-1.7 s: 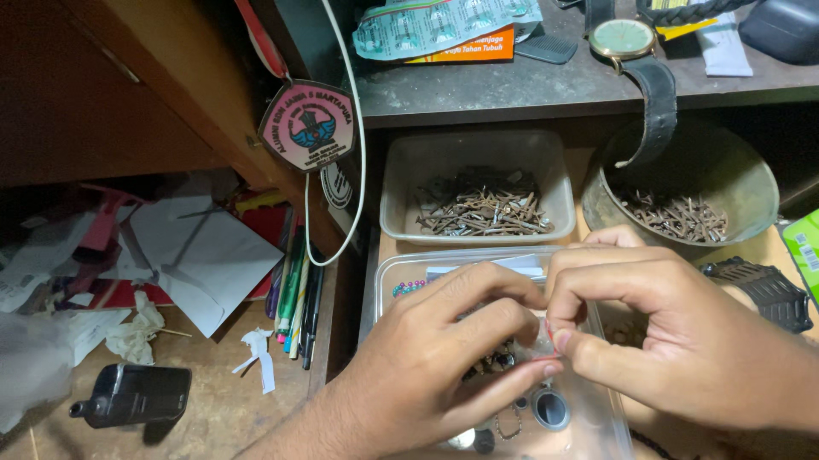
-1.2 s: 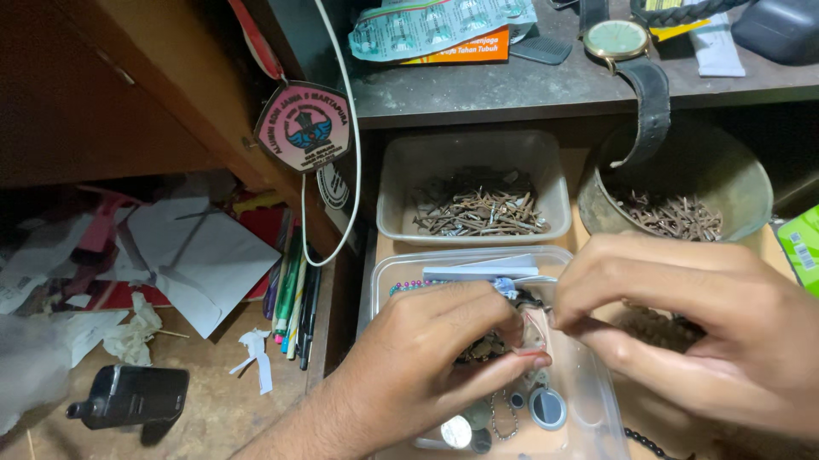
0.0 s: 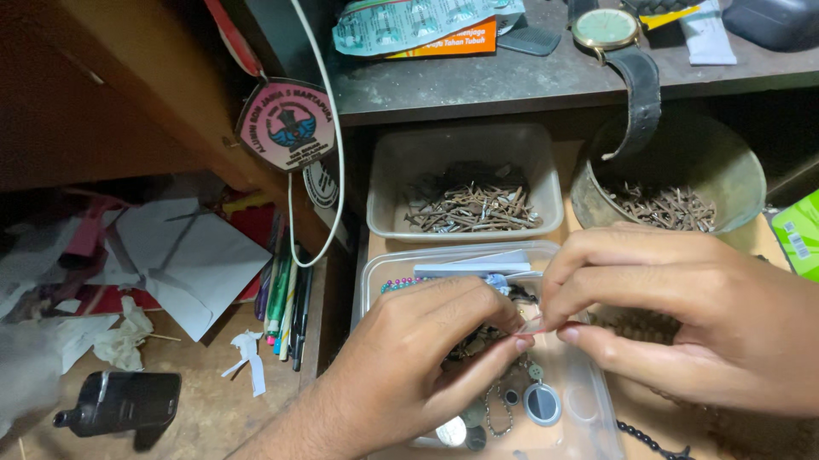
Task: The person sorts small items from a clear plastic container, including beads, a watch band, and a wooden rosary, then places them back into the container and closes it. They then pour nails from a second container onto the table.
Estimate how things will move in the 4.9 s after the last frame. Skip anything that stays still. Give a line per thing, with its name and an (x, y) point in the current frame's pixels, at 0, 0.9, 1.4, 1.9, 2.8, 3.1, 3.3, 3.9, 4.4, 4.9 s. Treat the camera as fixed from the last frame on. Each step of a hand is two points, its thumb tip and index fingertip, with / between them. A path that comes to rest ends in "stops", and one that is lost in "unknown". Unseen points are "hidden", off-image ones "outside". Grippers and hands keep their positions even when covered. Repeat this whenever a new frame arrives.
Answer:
small clear zip bag with red strip: (531, 327) (537, 326) (530, 321) (512, 303) stops
black beaded bracelet: (650, 442) (633, 421) (642, 373) (650, 324) (524, 371) stops
gold and brown beaded bracelet: hidden hidden hidden hidden hidden hidden hidden hidden (604, 442) (498, 386)
left hand: (519, 352)/(500, 330) (520, 350)/(508, 328) (512, 343)/(504, 324) (487, 309)/(476, 282) (499, 324)/(495, 297) (510, 326)/(498, 295) (512, 329)/(496, 299) (513, 328)/(490, 307) (499, 312)/(487, 304) (500, 304)/(481, 302)
right hand: (587, 347)/(563, 329) (654, 427)/(646, 405) (668, 369)/(660, 344) (700, 325)/(697, 307) (631, 439)/(620, 419) outside/(703, 455) outside outside/(678, 457) (629, 409)/(623, 394) (528, 371)/(526, 347)

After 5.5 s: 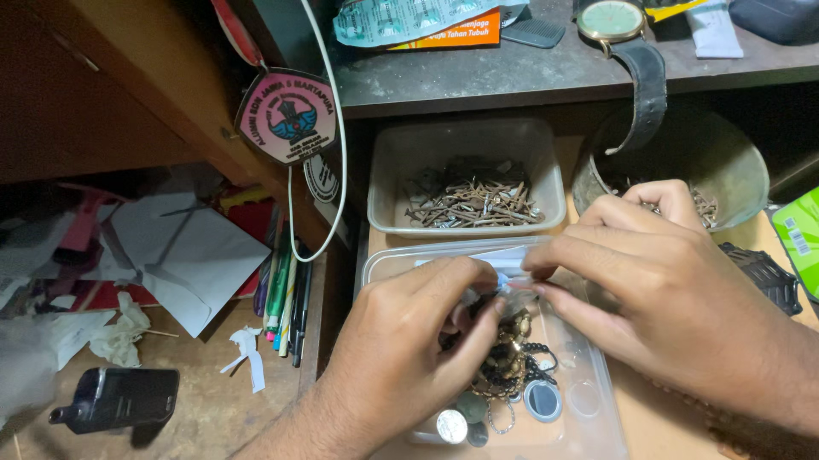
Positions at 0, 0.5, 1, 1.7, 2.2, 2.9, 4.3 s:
small clear zip bag with red strip: (514, 293) (518, 298) (515, 300) hidden hidden hidden (535, 308)
left hand: (495, 314)/(488, 285) (500, 325)/(496, 295) (504, 321)/(504, 293) (513, 327)/(513, 298) (494, 331)/(506, 300) (504, 342)/(510, 313) (470, 319)/(474, 276)
right hand: (553, 304)/(542, 268) (553, 311)/(544, 277) (535, 315)/(532, 289) (531, 330)/(538, 303) (532, 322)/(540, 297) (532, 331)/(533, 303) (576, 329)/(578, 291)

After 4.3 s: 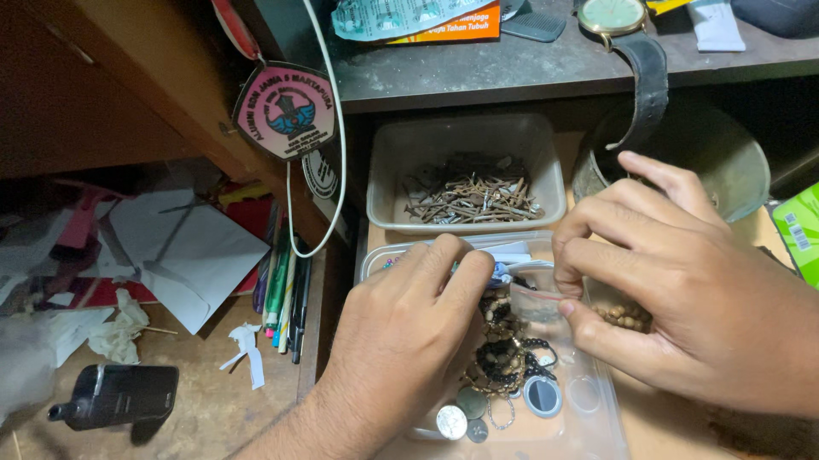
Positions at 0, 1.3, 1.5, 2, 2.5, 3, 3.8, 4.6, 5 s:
small clear zip bag with red strip: (537, 304) (542, 310) (541, 311) (554, 315) stops
wooden rosary: (624, 314) hidden hidden hidden (651, 358) (659, 360) (720, 361) (615, 388) (607, 385)
left hand: (472, 316)/(476, 273) (450, 302)/(458, 273) (449, 305)/(456, 276) (458, 299)/(468, 256) (535, 340)/(504, 294) (533, 332)/(504, 290) (526, 336)/(491, 304) (549, 376)/(535, 303) (554, 394)/(532, 302)
right hand: (579, 325)/(581, 287) (558, 336)/(554, 304) (555, 333)/(555, 306) (578, 329)/(564, 305) (647, 343)/(612, 311) (653, 339)/(632, 311) (774, 275)/(776, 274) (589, 338)/(552, 292) (567, 343)/(544, 279)

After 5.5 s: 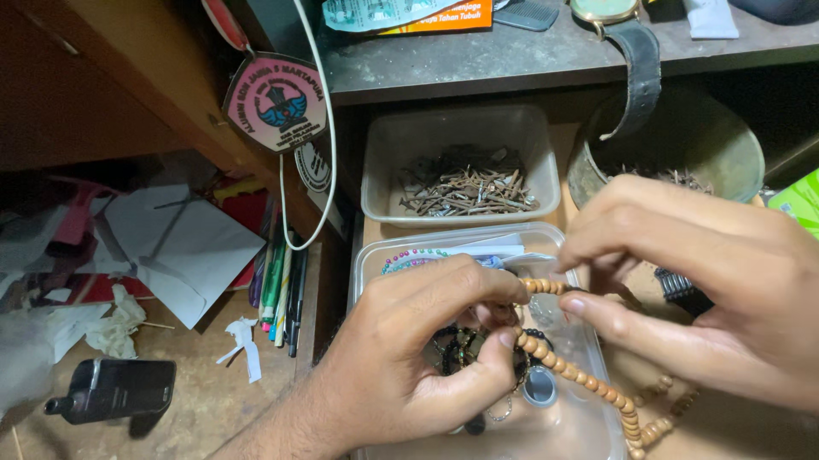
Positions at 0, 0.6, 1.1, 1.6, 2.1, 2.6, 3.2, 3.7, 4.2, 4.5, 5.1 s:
wooden rosary: (589, 377) (589, 360) (581, 358) (558, 353) (544, 314) (575, 257) (560, 185) (557, 369) (507, 387) (493, 393) (503, 370)
left hand: (499, 346)/(521, 302) (499, 335)/(515, 291) (549, 426)/(541, 299) (510, 372)/(509, 337) (497, 363)/(501, 321) (509, 344)/(510, 314) (481, 296)/(497, 247) (481, 279)/(474, 258) (479, 282)/(473, 260) (478, 276)/(465, 259) (517, 330)/(498, 298)
right hand: (583, 307)/(563, 261) (620, 305)/(610, 273) (622, 361)/(573, 323) (603, 332)/(555, 310) (642, 253)/(609, 228) (818, 113)/(777, 134) outside/(784, 124) (648, 338)/(613, 305) (537, 399)/(514, 353) (515, 373)/(492, 323) (637, 305)/(638, 286)

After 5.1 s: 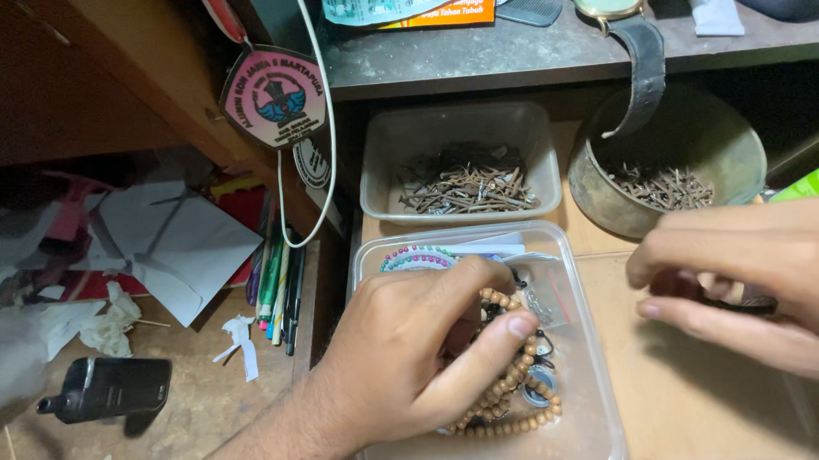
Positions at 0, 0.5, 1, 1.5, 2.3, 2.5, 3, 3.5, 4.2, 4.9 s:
wide black link band: (723, 291) (694, 271) (676, 257) (455, 359) (407, 403) (419, 418) stops
clear plastic lid: (704, 364) (704, 364) (704, 364) (704, 364) (704, 364) (704, 364) (696, 358) (699, 357) (723, 353) (730, 330)
left hand: (522, 328)/(502, 296) (526, 322)/(501, 294) (453, 280)/(450, 283) (415, 258)/(425, 257) (413, 263)/(429, 262) (417, 268)/(436, 266) (427, 280)/(441, 250) (413, 279)/(427, 263) (390, 270)/(418, 260) (352, 246)/(410, 253)
right hand: (641, 302)/(642, 283) (677, 296)/(697, 256) (680, 316)/(695, 300) (512, 439)/(490, 396) (542, 451)/(489, 404) (592, 326)/(567, 277) (631, 277)/(591, 234) (609, 267)/(574, 222) (707, 243)/(706, 228) (764, 256)/(761, 229)

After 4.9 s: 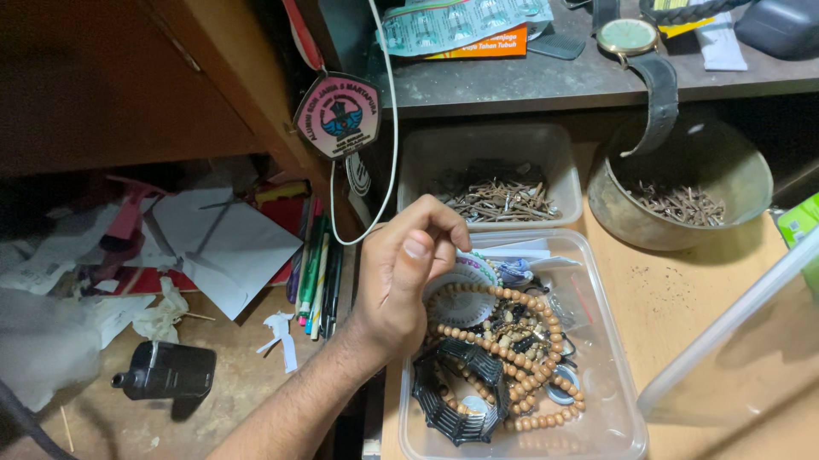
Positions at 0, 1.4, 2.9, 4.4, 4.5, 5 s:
clear plastic lid: (749, 345) (610, 340) (550, 362) (549, 359) stops
clear plastic container: (517, 348) (517, 348) (549, 368) (549, 364) stops
left hand: (421, 239)/(456, 252) (385, 223)/(427, 209) (441, 401)/(423, 312) (443, 396)/(427, 294) (441, 401)/(427, 296) (448, 389)/(444, 361)
right hand: (781, 274)/(777, 248) (792, 316)/(746, 266) (667, 413)/(681, 323) (638, 413)/(650, 318) (637, 412)/(648, 318) (659, 420)/(662, 344)

